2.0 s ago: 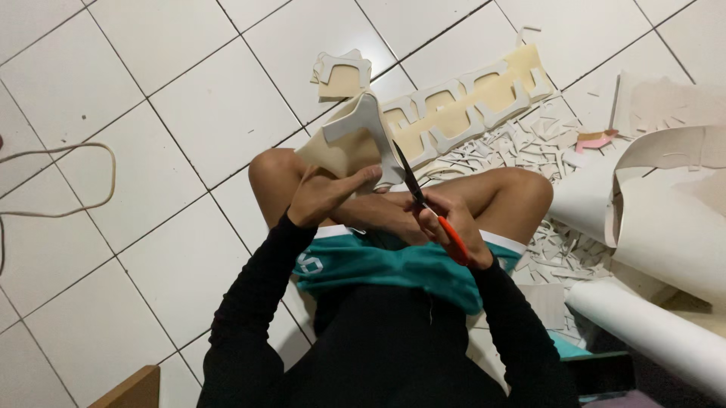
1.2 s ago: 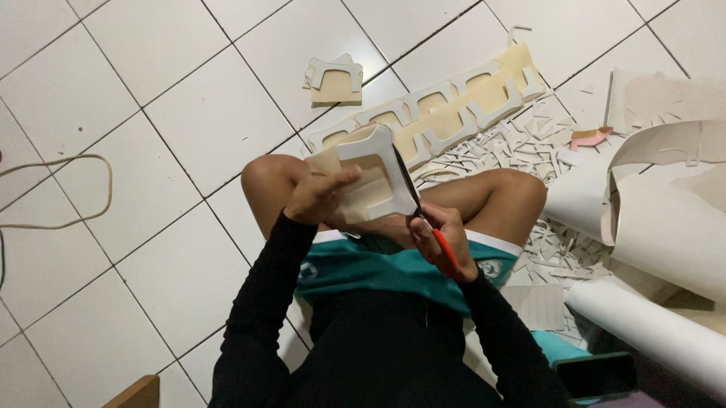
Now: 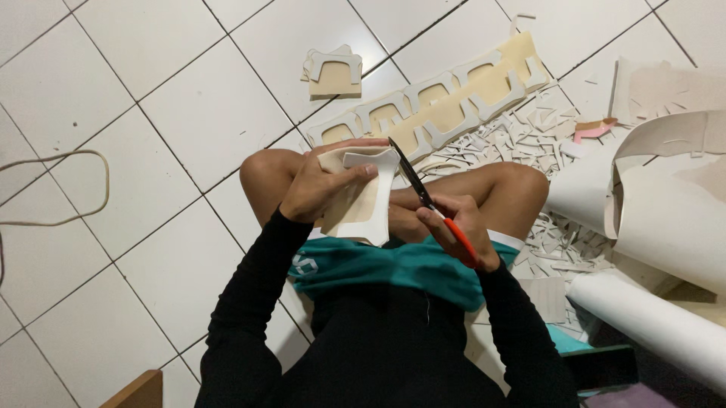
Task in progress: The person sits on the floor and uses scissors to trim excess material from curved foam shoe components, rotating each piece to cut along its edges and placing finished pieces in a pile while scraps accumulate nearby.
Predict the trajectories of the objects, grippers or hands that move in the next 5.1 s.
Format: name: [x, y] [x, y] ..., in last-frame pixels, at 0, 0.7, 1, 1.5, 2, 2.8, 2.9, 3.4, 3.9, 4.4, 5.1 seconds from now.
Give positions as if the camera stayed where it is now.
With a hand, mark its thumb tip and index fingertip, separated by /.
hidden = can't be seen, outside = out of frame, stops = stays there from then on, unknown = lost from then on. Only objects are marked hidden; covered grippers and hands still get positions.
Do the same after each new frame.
orange-handled scissors: [431, 206] [446, 204] [445, 217] [444, 212] [449, 212] [474, 195] [470, 192] [446, 186] [450, 187] [459, 197] [464, 204]
cream and white foam piece: [361, 193] [364, 65] stops
cream and white foam piece: hidden hidden hidden hidden hidden [404, 180] [411, 180] [357, 117] [361, 120] [367, 126] [393, 147]
long cream foam strip with white shapes: [465, 107] [465, 107] [459, 121] [471, 143] [468, 140] [472, 128] stops
left hand: [374, 172]/[383, 147] [392, 152]/[358, 132] [412, 160]/[405, 144] [424, 171]/[432, 136] [430, 179]/[436, 141] [438, 167]/[434, 153] [436, 177]/[437, 166] [405, 140]/[409, 126] [411, 150]/[415, 136] [413, 168]/[413, 154] [432, 186]/[430, 169]
right hand: [422, 208]/[422, 216] [445, 200]/[434, 215] [439, 216]/[435, 230] [441, 215]/[429, 216] [444, 213]/[443, 230] [448, 204]/[452, 192] [446, 196]/[453, 180] [445, 185]/[430, 187] [447, 188]/[434, 199] [460, 207]/[441, 203] [461, 201]/[444, 213]

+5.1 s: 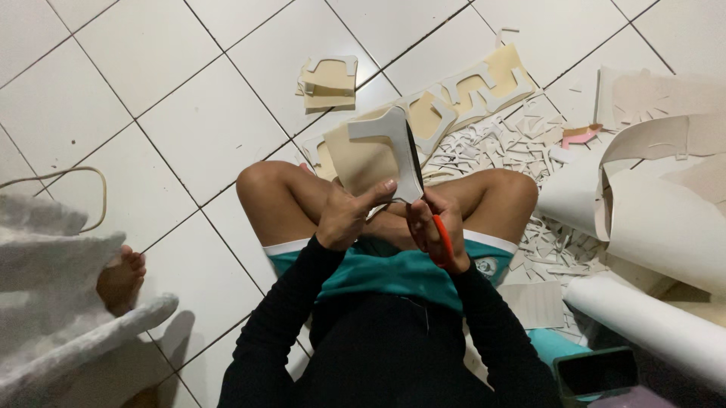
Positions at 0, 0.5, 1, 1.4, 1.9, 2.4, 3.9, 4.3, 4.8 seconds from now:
orange-handled scissors: [425, 204] [421, 206] [428, 209] [433, 210] [421, 209] [376, 158] [417, 203] [419, 189] [419, 189]
cream and white foam piece: [372, 155] [373, 184] [374, 199] [362, 199] [342, 69] stops
long cream foam strip with white shapes: [427, 122] [427, 122] [427, 122] [427, 122] [427, 122] [319, 108] [427, 127] [421, 141] [415, 143]
left hand: [391, 186]/[391, 170] [379, 152]/[382, 134] [385, 174]/[392, 141] [371, 169]/[379, 140] [322, 92]/[296, 86] [350, 168]/[330, 164] [392, 146]/[390, 140] [394, 158]/[388, 150] [393, 161]/[389, 155]
right hand: [421, 201]/[408, 214] [410, 210]/[407, 213] [418, 212]/[411, 219] [429, 210]/[423, 227] [422, 206]/[411, 219] [366, 152]/[368, 167] [417, 208]/[405, 215] [420, 190]/[406, 200] [418, 189]/[409, 200]

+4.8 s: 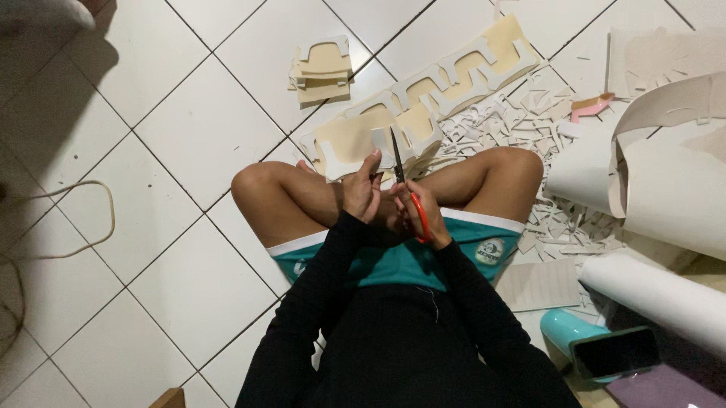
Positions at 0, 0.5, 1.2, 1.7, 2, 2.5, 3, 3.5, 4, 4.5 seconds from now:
orange-handled scissors: [403, 185] [407, 180] [439, 151] [412, 176] [413, 180] [418, 193] stops
cream and white foam piece: hidden [358, 153] [367, 165] [338, 133] [338, 137] [341, 137] [364, 153] [364, 164] [369, 175] [370, 173]
long cream foam strip with white shapes: [383, 138] [415, 129] stops
left hand: [374, 155]/[371, 149] [376, 166]/[374, 157] [398, 193]/[395, 173] [361, 138]/[373, 126] [360, 142]/[375, 128] [365, 160]/[363, 133] [384, 180]/[375, 151] [362, 141]/[362, 122] [362, 142]/[361, 130] [363, 143]/[362, 129]
right hand: [401, 186]/[393, 198] [408, 178]/[400, 195] [402, 159]/[418, 147] [408, 182]/[394, 184] [412, 184]/[401, 193] [416, 201]/[399, 198] [417, 203]/[398, 204] [408, 208]/[402, 207] [414, 203]/[406, 212] [411, 202]/[400, 210]

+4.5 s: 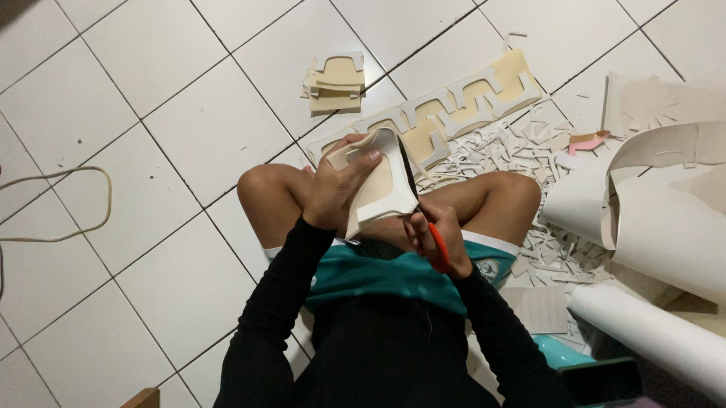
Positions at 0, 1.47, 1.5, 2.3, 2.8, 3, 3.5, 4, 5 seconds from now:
orange-handled scissors: [422, 211] [432, 206] [431, 206] [425, 218] [419, 210] [419, 214] [429, 208] [439, 166] [417, 195]
cream and white foam piece: [377, 185] [337, 69] stops
cream and white foam piece: hidden hidden hidden hidden hidden hidden [369, 211] [357, 141] [331, 135]
long cream foam strip with white shapes: [427, 146] [400, 153] [400, 154] [387, 136] [388, 151] [385, 163] hidden hidden hidden
left hand: [375, 155]/[375, 141] [386, 147]/[363, 132] [392, 154]/[368, 138] [385, 151]/[395, 121] [385, 174]/[400, 135] [387, 183]/[404, 138] [391, 208]/[410, 166] [377, 167]/[380, 156] [358, 159]/[359, 143]
right hand: [417, 215]/[403, 222] [438, 202]/[418, 217] [437, 203]/[418, 218] [423, 218]/[416, 227] [420, 217]/[409, 223] [417, 222]/[413, 229] [427, 212]/[419, 225] [418, 173]/[422, 161] [418, 201]/[402, 204]

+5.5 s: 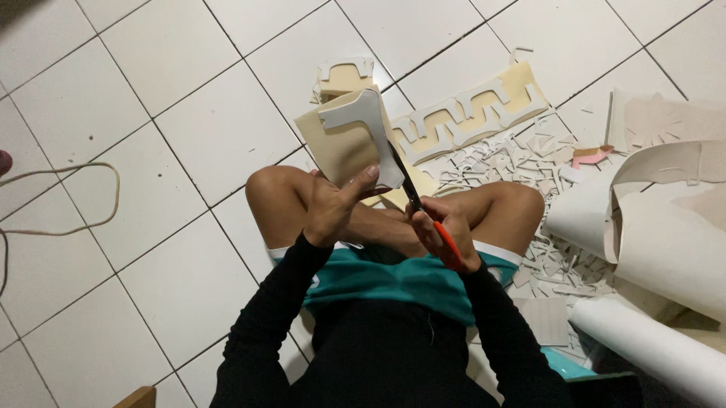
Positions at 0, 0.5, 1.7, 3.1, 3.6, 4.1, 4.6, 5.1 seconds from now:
orange-handled scissors: [419, 207] [427, 209] [425, 209] [447, 212] [467, 224] [477, 194] [432, 175] [417, 199]
cream and white foam piece: [352, 142] [380, 161] [386, 193] [385, 200] [328, 68] stops
cream and white foam piece: [411, 188] [411, 188] [411, 188] [411, 188] [412, 188] [418, 205] [368, 166] [356, 161]
left hand: [373, 171]/[377, 156] [393, 191]/[395, 172] [384, 167]/[396, 161] [391, 179]/[400, 162] [399, 194]/[406, 168] [401, 187]/[408, 181] [390, 177]/[405, 174] [380, 161]/[394, 151]
right hand: [415, 212]/[408, 220] [421, 212]/[405, 214] [423, 212]/[410, 212] [452, 215]/[438, 231] [476, 223]/[452, 231] [452, 195]/[457, 191] [404, 181]/[414, 172] [415, 207]/[405, 209]

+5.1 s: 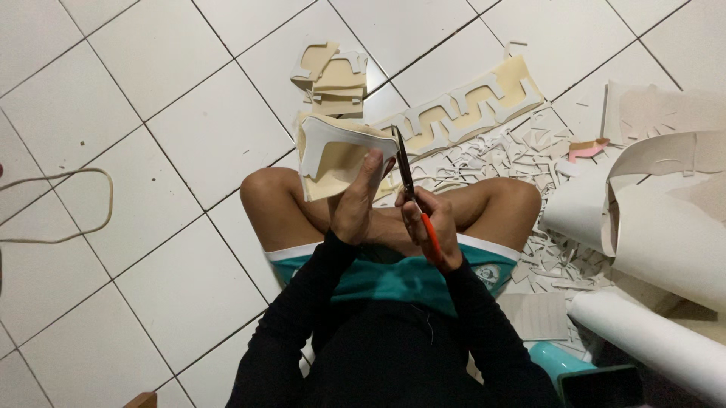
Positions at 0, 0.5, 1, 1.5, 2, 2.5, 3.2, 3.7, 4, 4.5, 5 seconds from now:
orange-handled scissors: [411, 196] [416, 207] [417, 209] [416, 216] [423, 215] [427, 216] [432, 217] [457, 206] [430, 210] [432, 185] [443, 176]
cream and white foam piece: [344, 159] [353, 144] [366, 166] [362, 178] [377, 190] [361, 201] [348, 208] [310, 105] [323, 58] [330, 56] [330, 56]
long cream foam strip with white shapes: [432, 120] [432, 120] [432, 120] [432, 120] [432, 120] [432, 120] [432, 120] [432, 120] [432, 120] [426, 101] [442, 96]
left hand: [372, 158]/[386, 148] [374, 178]/[374, 152] [389, 200]/[391, 177] [365, 167]/[368, 145] [371, 162]/[371, 152] [370, 182]/[376, 157] [360, 193]/[370, 171] [281, 106]/[291, 94] [312, 60]/[321, 70] [357, 128]/[345, 106] [392, 128]/[390, 116]
right hand: [408, 204]/[399, 207] [416, 218]/[403, 212] [414, 220]/[404, 222] [413, 222]/[409, 234] [413, 216]/[404, 212] [431, 229]/[412, 226] [415, 231]/[426, 214] [452, 211]/[444, 217] [430, 209]/[419, 222] [430, 179]/[422, 198] [448, 167]/[428, 180]

